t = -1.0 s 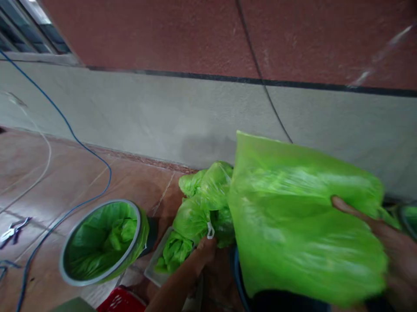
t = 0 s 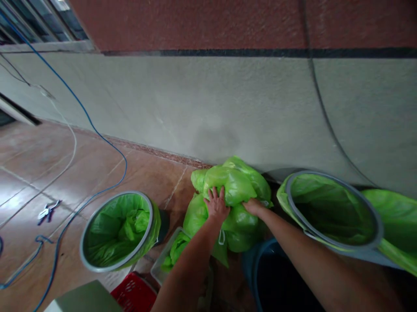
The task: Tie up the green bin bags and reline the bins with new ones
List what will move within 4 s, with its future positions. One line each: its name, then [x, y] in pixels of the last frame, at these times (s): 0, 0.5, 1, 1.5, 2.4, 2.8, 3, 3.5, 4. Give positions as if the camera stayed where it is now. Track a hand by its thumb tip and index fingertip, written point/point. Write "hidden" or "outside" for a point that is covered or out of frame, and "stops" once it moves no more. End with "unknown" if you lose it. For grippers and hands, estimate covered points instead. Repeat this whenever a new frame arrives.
inflated green bin bag with white tie: [231, 189] [232, 202] stops
left hand: [229, 209]/[222, 188] [199, 258]/[192, 244] [184, 272]/[183, 258] [192, 257]/[195, 261] unknown

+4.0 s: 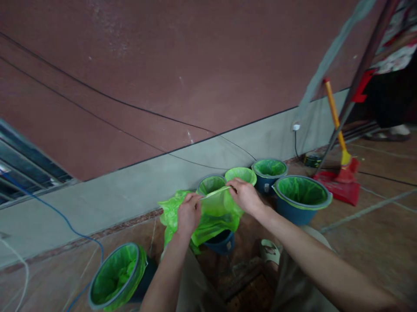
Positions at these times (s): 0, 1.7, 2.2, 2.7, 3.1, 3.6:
new green bin liner: [214, 215] [225, 198] [216, 198] [201, 232] [205, 248] [202, 262]
left hand: [199, 202]/[204, 198] [179, 218]/[182, 215] [170, 224]/[171, 222] [154, 238]/[168, 237] [178, 245]/[187, 245] [181, 261]/[181, 256]
right hand: [230, 189]/[225, 189] [267, 210]/[266, 213] [266, 220]/[266, 223] [233, 276]/[227, 273] [201, 310]/[201, 305] outside

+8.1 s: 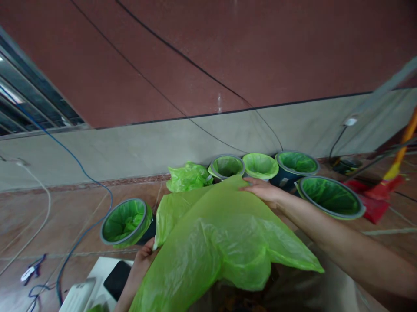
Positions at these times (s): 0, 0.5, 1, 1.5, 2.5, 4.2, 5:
new green bin liner: [218, 238] [220, 239] [237, 196] [222, 180] [205, 239] [224, 197] [225, 199]
left hand: [169, 252]/[169, 241] [160, 237]/[160, 229] [161, 212]/[159, 202] [160, 207]/[162, 204] [148, 253]/[146, 253] [220, 210]/[222, 205] [218, 203]/[219, 203]
right hand: [238, 189]/[233, 182] [258, 195]/[254, 176] [279, 187]/[273, 185] [284, 188]/[275, 196] unknown

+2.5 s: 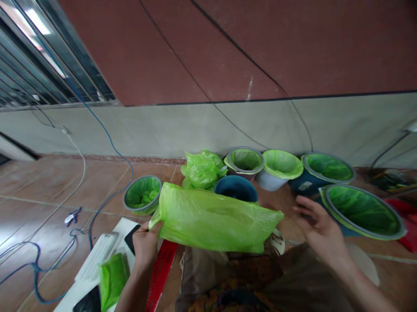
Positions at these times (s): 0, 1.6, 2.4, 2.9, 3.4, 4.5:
new green bin liner: [215, 221] [237, 187] [237, 190] [237, 190] [237, 194] [240, 195]
left hand: [163, 222]/[161, 222] [230, 200]/[233, 195] [229, 193]/[230, 192] [235, 197]/[233, 199] [228, 188]/[227, 191] [214, 191]/[211, 186]

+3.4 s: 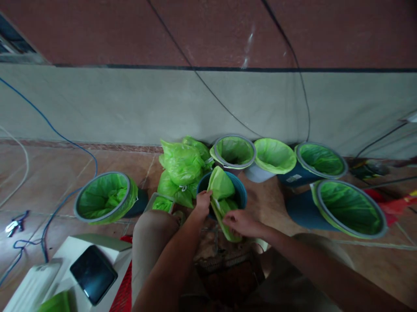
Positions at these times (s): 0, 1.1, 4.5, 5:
left hand: [213, 190]/[212, 194] [196, 194]/[192, 187] unknown

